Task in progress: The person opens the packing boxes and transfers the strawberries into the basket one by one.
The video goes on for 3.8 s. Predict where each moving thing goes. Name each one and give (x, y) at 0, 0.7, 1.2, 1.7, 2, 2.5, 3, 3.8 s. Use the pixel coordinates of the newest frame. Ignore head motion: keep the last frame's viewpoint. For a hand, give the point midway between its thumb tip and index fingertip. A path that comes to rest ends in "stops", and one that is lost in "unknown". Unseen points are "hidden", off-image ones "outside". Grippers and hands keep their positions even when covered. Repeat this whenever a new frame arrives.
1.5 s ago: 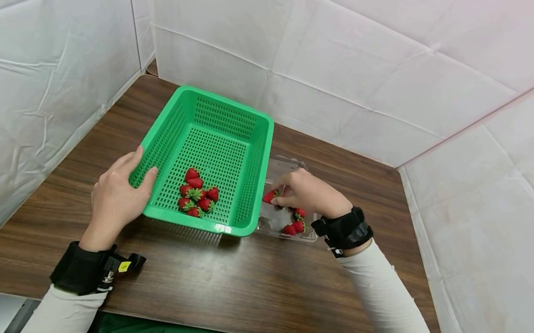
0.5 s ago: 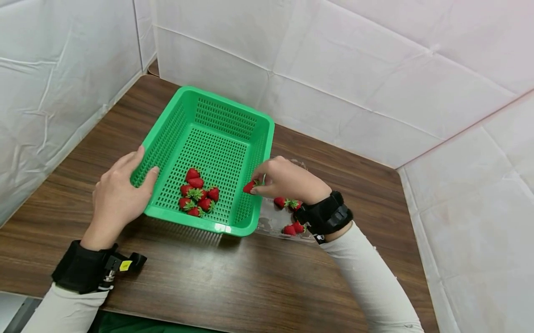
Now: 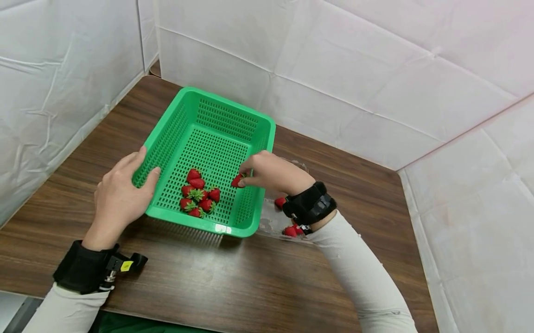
red strawberry: (238, 181) (220, 177) (214, 179) (210, 182) (207, 182) stops
right hand: (242, 185) (224, 179) (223, 176) (216, 176) (216, 178) (214, 183) (212, 176) (209, 166)

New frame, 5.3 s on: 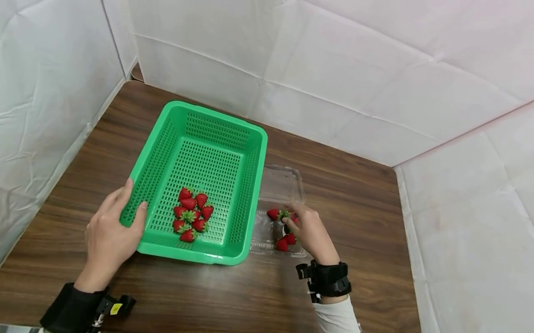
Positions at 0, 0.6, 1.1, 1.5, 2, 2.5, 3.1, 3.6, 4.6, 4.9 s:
red strawberry: (274, 214) (273, 214) (271, 220) (264, 229) (264, 229) (270, 221) (262, 200) (235, 194) (207, 181) (202, 183)
right hand: (284, 211) (274, 213) (270, 216) (266, 227) (264, 230) (268, 220) (258, 203) (233, 197) (214, 183) (211, 184)

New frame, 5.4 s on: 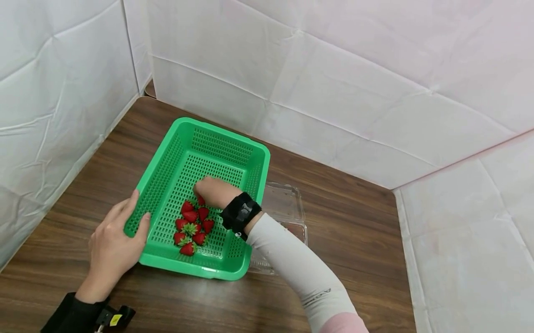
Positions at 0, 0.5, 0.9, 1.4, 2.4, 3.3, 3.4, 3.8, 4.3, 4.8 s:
right hand: (209, 200) (210, 201) (205, 198) (207, 196) (252, 196) (279, 225) (279, 231) (283, 256) (283, 261) (283, 262)

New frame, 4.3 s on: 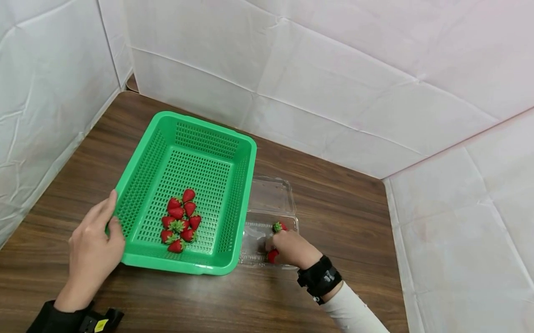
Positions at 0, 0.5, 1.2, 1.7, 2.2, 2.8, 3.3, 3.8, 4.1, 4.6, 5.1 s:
red strawberry: (273, 255) (274, 255) (272, 248) (270, 233) (258, 212) (240, 203) (225, 200) (209, 197) (199, 198) (187, 198) (180, 201)
left hand: (124, 202) (124, 202) (126, 201) (134, 200) (139, 203) (143, 217) stops
right hand: (274, 253) (275, 254) (271, 250) (268, 234) (257, 214) (238, 205) (223, 200) (209, 199) (203, 201) (196, 202) (191, 201)

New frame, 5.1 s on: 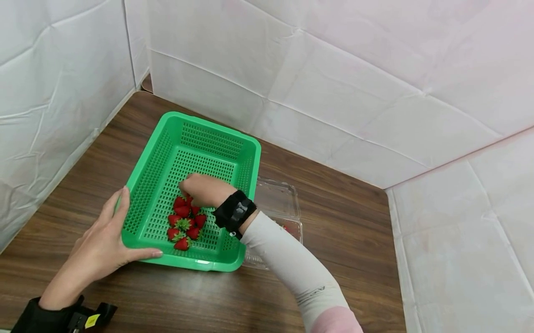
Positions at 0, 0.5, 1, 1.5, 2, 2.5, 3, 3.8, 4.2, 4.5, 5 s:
right hand: (198, 200) (197, 197) (199, 196) (208, 191) (237, 197) (270, 210) (283, 227) (282, 251) stops

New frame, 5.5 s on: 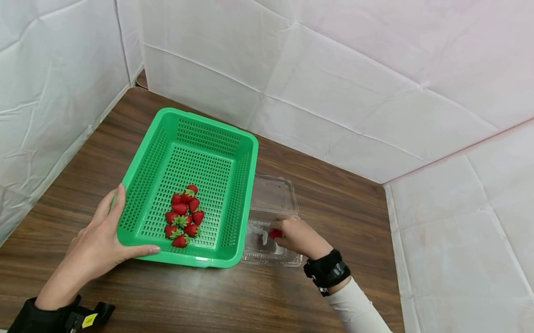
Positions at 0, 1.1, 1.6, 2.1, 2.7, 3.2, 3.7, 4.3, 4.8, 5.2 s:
red strawberry: (275, 233) (257, 209) (233, 205) (213, 205) (191, 206) (182, 210) (182, 213) (183, 213) (188, 212) (188, 212)
right hand: (274, 235) (255, 210) (235, 206) (216, 206) (201, 208) (190, 214) (192, 216) (189, 211) (194, 208) (206, 209)

